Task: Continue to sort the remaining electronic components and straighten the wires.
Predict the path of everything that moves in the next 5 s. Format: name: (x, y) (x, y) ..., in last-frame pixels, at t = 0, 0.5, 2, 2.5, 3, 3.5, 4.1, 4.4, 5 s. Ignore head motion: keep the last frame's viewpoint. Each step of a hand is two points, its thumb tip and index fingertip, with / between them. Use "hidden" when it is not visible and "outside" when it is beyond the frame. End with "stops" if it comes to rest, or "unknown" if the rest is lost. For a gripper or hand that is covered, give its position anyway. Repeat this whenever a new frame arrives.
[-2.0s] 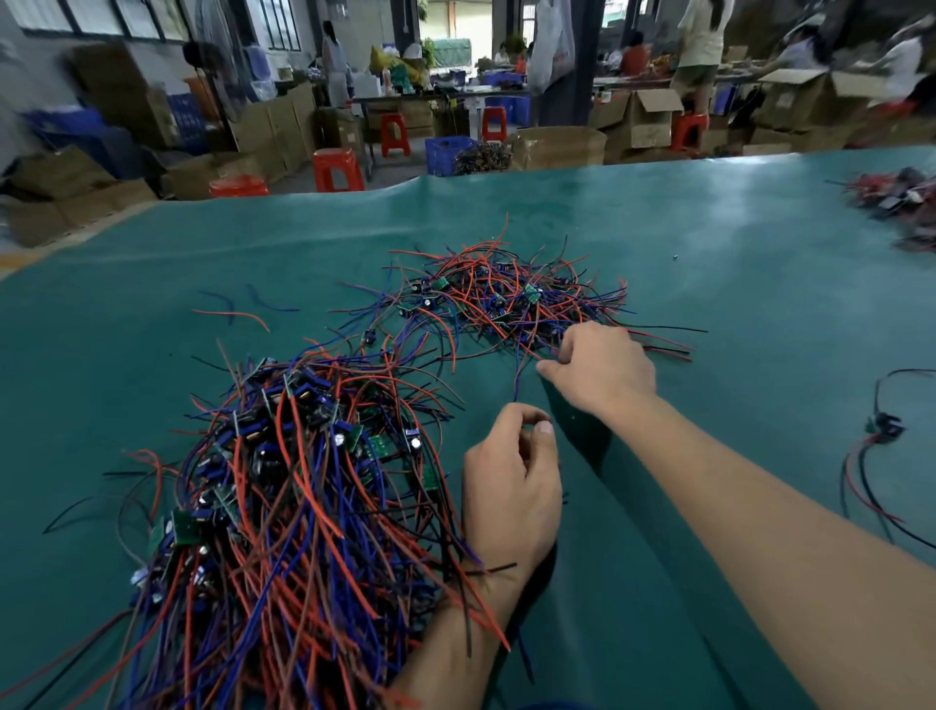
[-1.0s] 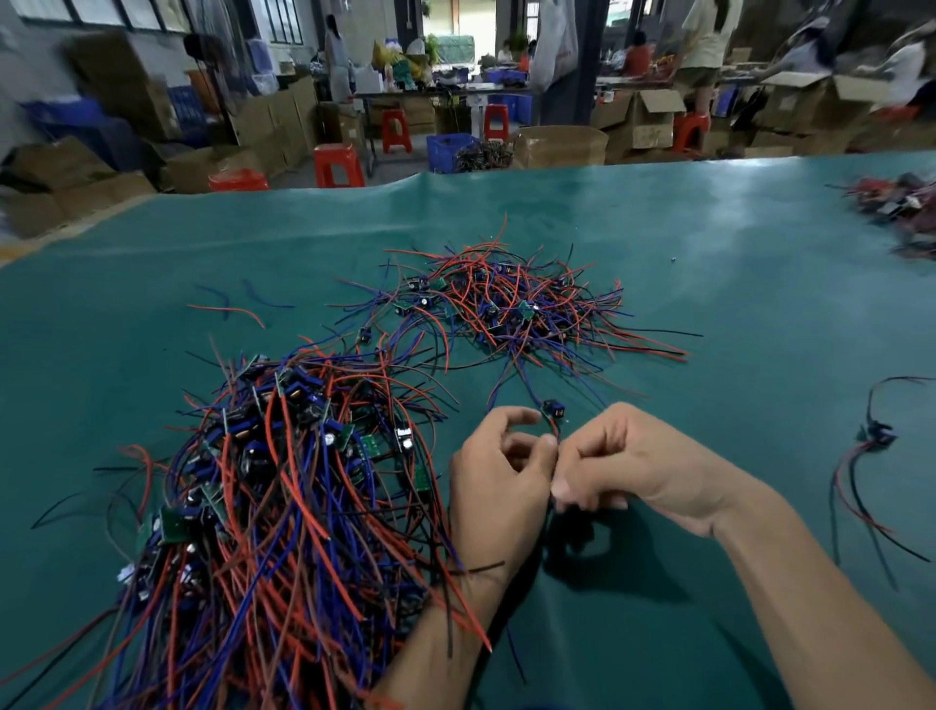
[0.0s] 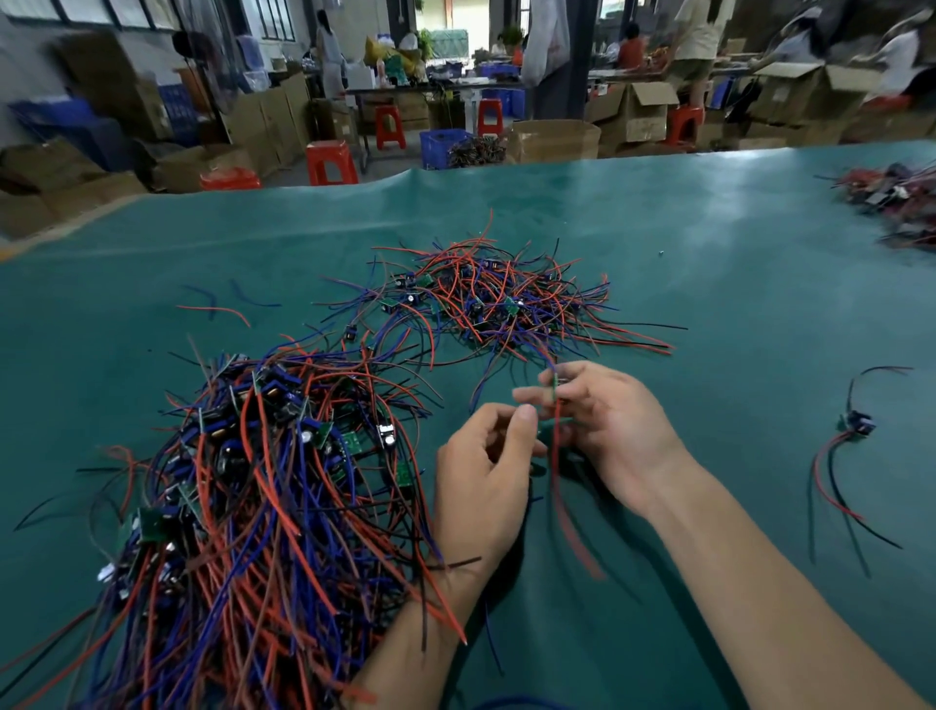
small circuit board with red, black and blue wires: (556, 392) (538, 425) (637, 159) hidden hidden hidden hidden hidden hidden
small green circuit board with colored wires: hidden hidden hidden hidden (513, 385) (504, 425) (528, 423) (539, 412) (692, 363)
left hand: (528, 408)/(540, 427) (527, 426)/(543, 428) (525, 430)/(540, 445) (512, 439)/(531, 432) (492, 394)/(517, 427) (517, 419)/(513, 398) (545, 426)/(525, 409) (537, 427)/(547, 430) (541, 418)/(547, 436)
right hand: (557, 396)/(544, 382) (530, 407)/(533, 397) (609, 148)/(598, 180) (498, 353)/(510, 352) (551, 415)/(544, 436) (534, 409)/(545, 440) (536, 403)/(535, 401) (549, 397)/(552, 397) (690, 332)/(700, 341)

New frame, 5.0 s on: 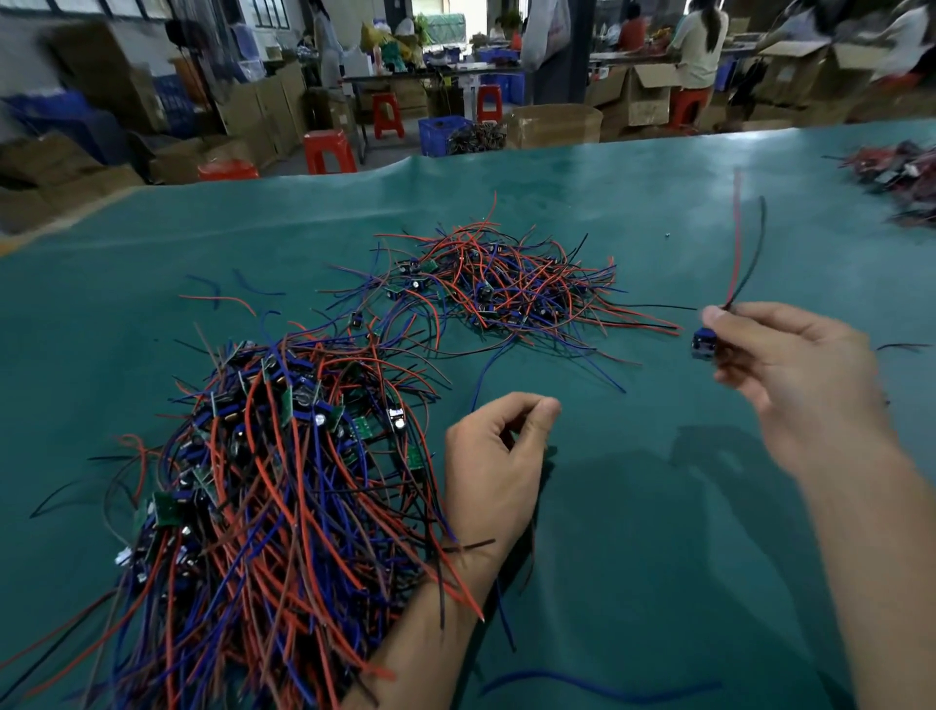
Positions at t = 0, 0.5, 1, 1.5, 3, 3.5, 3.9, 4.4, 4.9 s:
small green circuit board with colored wires: (705, 343) (556, 467) (829, 410) stops
small circuit board with red, black and blue wires: hidden hidden hidden (548, 315) (566, 405) (539, 382) (609, 229) hidden hidden
left hand: (551, 401)/(558, 418) (544, 387)/(565, 399) (522, 383)/(541, 406) (513, 390)/(527, 394) (558, 420)/(566, 430) (526, 396)/(534, 411) (553, 404)/(557, 429) (544, 407)/(542, 398) (518, 395)/(517, 398)
right hand: (703, 311)/(713, 320) (554, 443)/(534, 437) (648, 338)/(654, 326) (560, 315)/(558, 314) (598, 361)/(603, 365) (537, 393)/(537, 409) (578, 235)/(588, 257) (487, 334)/(496, 318) (615, 304)/(617, 287)

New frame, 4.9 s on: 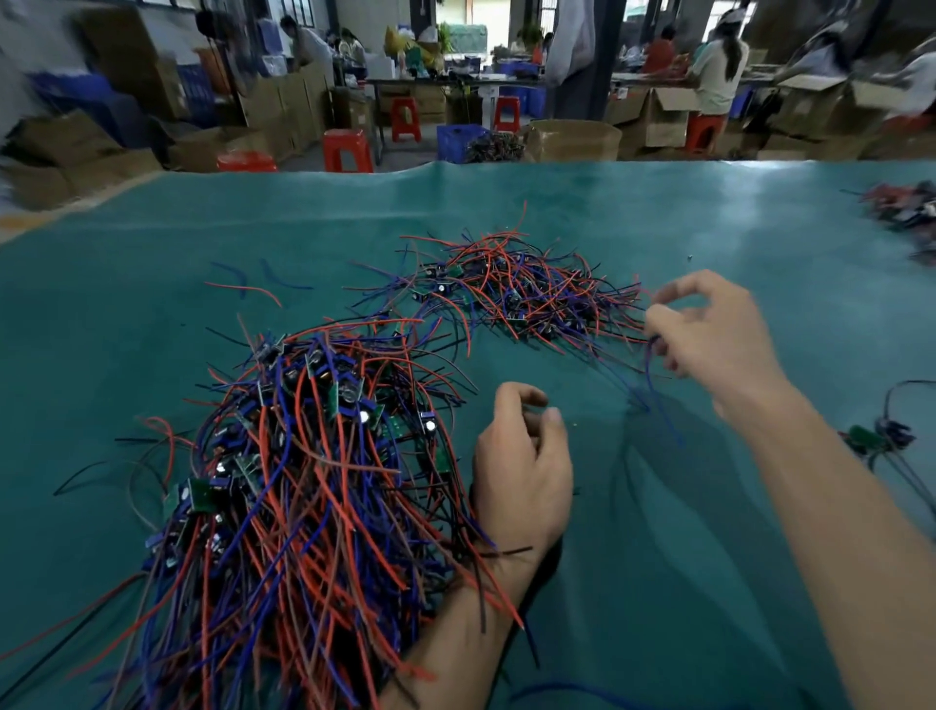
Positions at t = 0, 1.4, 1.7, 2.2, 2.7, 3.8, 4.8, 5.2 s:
small circuit board with red, black and blue wires: hidden (593, 404) (578, 423) (571, 115) hidden hidden hidden hidden
small circuit board with red, black and blue wires: hidden hidden hidden hidden hidden (555, 408) (596, 410) (551, 391)
left hand: (550, 404)/(549, 407) (564, 417)/(565, 435) (559, 411)/(564, 423) (577, 421)/(573, 442) (560, 424)/(567, 426) (551, 410)/(567, 409) (577, 419)/(582, 434) (538, 405)/(556, 422)
right hand: (651, 321)/(653, 305) (792, 343)/(767, 344) (570, 378)/(572, 409) (551, 91)/(546, 188) (518, 334)/(520, 318) (581, 400)/(580, 403) (593, 379)/(600, 393) (754, 348)/(751, 362)

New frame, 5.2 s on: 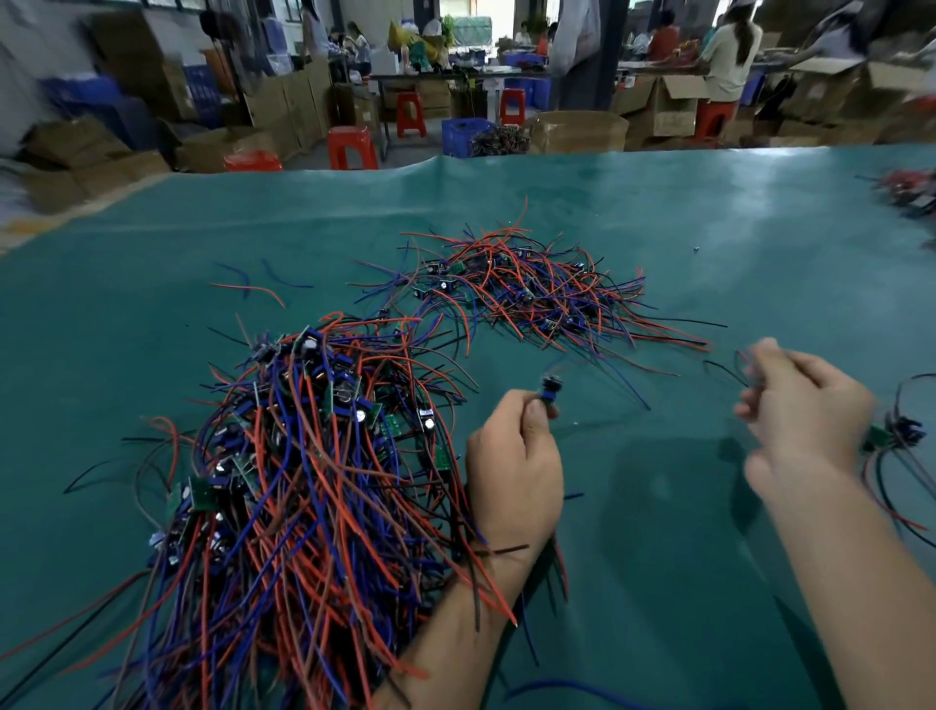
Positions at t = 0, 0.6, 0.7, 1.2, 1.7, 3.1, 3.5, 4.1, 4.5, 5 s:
small circuit board with red, black and blue wires: (550, 388) (724, 251) (672, 152) hidden hidden hidden hidden hidden hidden hidden
small green circuit board with colored wires: hidden hidden hidden hidden hidden (690, 350) (569, 401) (557, 390) (619, 362) (298, 359)
left hand: (537, 402)/(556, 418) (573, 411)/(584, 433) (559, 406)/(573, 426) (552, 411)/(565, 414) (552, 414)/(565, 414) (560, 388)/(609, 435) (582, 408)/(585, 445) (553, 403)/(574, 432) (582, 422)/(582, 443) (577, 424)/(588, 438)
right hand: (759, 341)/(755, 356) (708, 246)/(704, 256) (639, 154)/(624, 164) (533, 329)/(542, 307) (612, 352)/(600, 349) (680, 329)/(662, 343) (577, 382)/(577, 389) (740, 344)/(745, 347) (610, 351)/(610, 364) (374, 229)/(416, 287)

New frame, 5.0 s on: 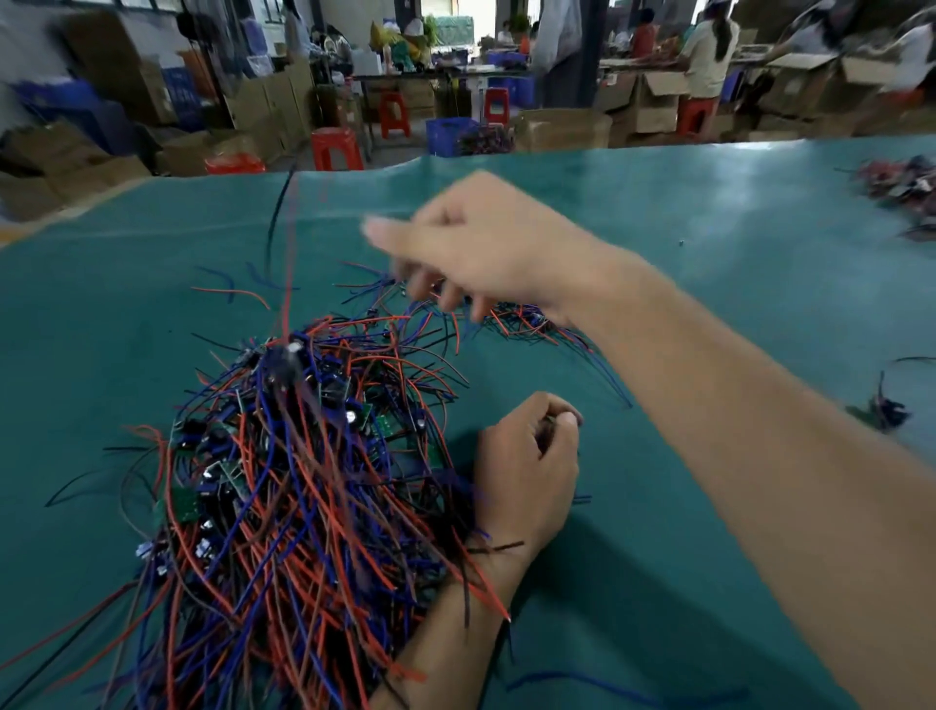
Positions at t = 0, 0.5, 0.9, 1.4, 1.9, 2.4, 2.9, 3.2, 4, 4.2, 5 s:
small green circuit board with colored wires: (285, 362) (312, 360) stops
small circuit board with red, black and blue wires: hidden hidden (546, 393) (580, 407) (600, 410) (564, 383) (720, 161) (282, 352) (278, 359) stops
small circuit board with red, black and blue wires: hidden hidden hidden hidden hidden hidden hidden hidden (549, 339) (547, 390) (606, 403)
left hand: (569, 418)/(580, 433) (561, 417)/(569, 418) (553, 392)/(563, 425) (586, 425)/(593, 431) (597, 429)/(589, 454) (557, 413)/(572, 422) (579, 430)/(587, 439) (573, 423)/(573, 404) (563, 402)/(567, 415) (569, 399)/(576, 431) (602, 424)/(592, 431)
right hand: (359, 227)/(404, 285) (585, 343)/(602, 354) (579, 464)/(593, 466) (578, 403)/(574, 399) (641, 345)/(639, 365) (624, 358)/(615, 389) (701, 162)/(684, 193) (327, 279)/(390, 307) (581, 376)/(609, 388) (606, 473)/(615, 470) (590, 372)/(585, 385)

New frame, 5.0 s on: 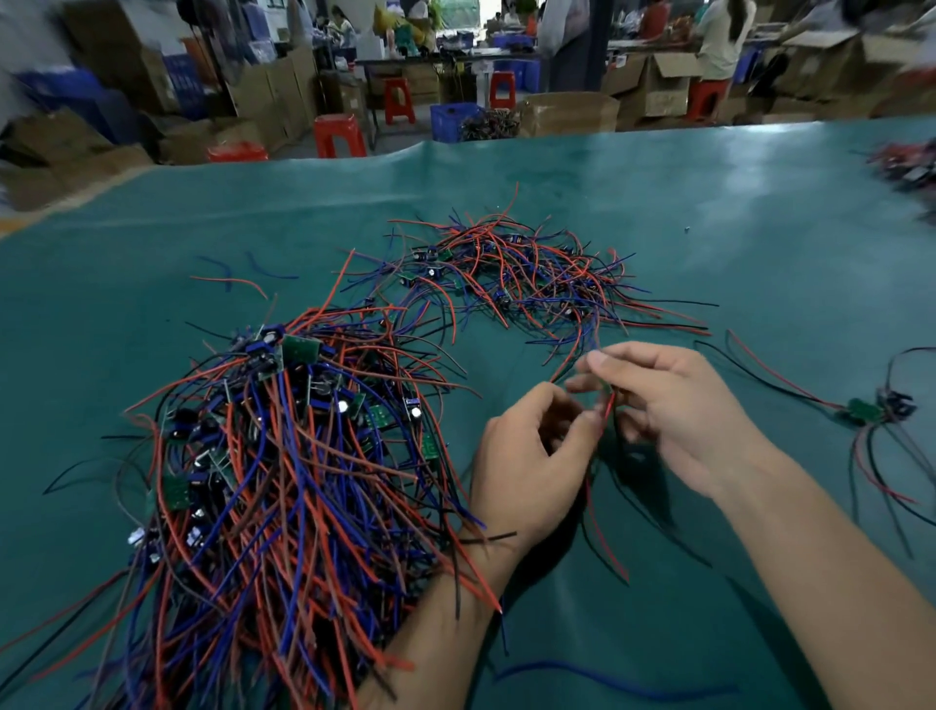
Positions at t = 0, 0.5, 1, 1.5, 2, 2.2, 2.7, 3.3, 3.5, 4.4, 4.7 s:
small circuit board with red, black and blue wires: (603, 392) (561, 392) (569, 386) (592, 402) (581, 398) (692, 288) hidden hidden hidden hidden hidden
left hand: (598, 414)/(589, 421) (583, 398)/(574, 417) (575, 403)/(575, 418) (582, 418)/(584, 428) (577, 408)/(586, 423) (586, 412)/(590, 432) (561, 409)/(573, 412) (551, 408)/(557, 401) (548, 403)/(556, 397) (584, 420)/(585, 427) (578, 410)/(586, 413)
right hand: (588, 361)/(582, 374) (559, 379)/(543, 373) (589, 366)/(571, 360) (727, 316)/(720, 316) (572, 369)/(568, 376) (692, 263)/(693, 276) (440, 216)/(473, 226) (579, 341)/(602, 351) (585, 344)/(617, 366) (581, 387)/(584, 388) (595, 390)/(584, 361)

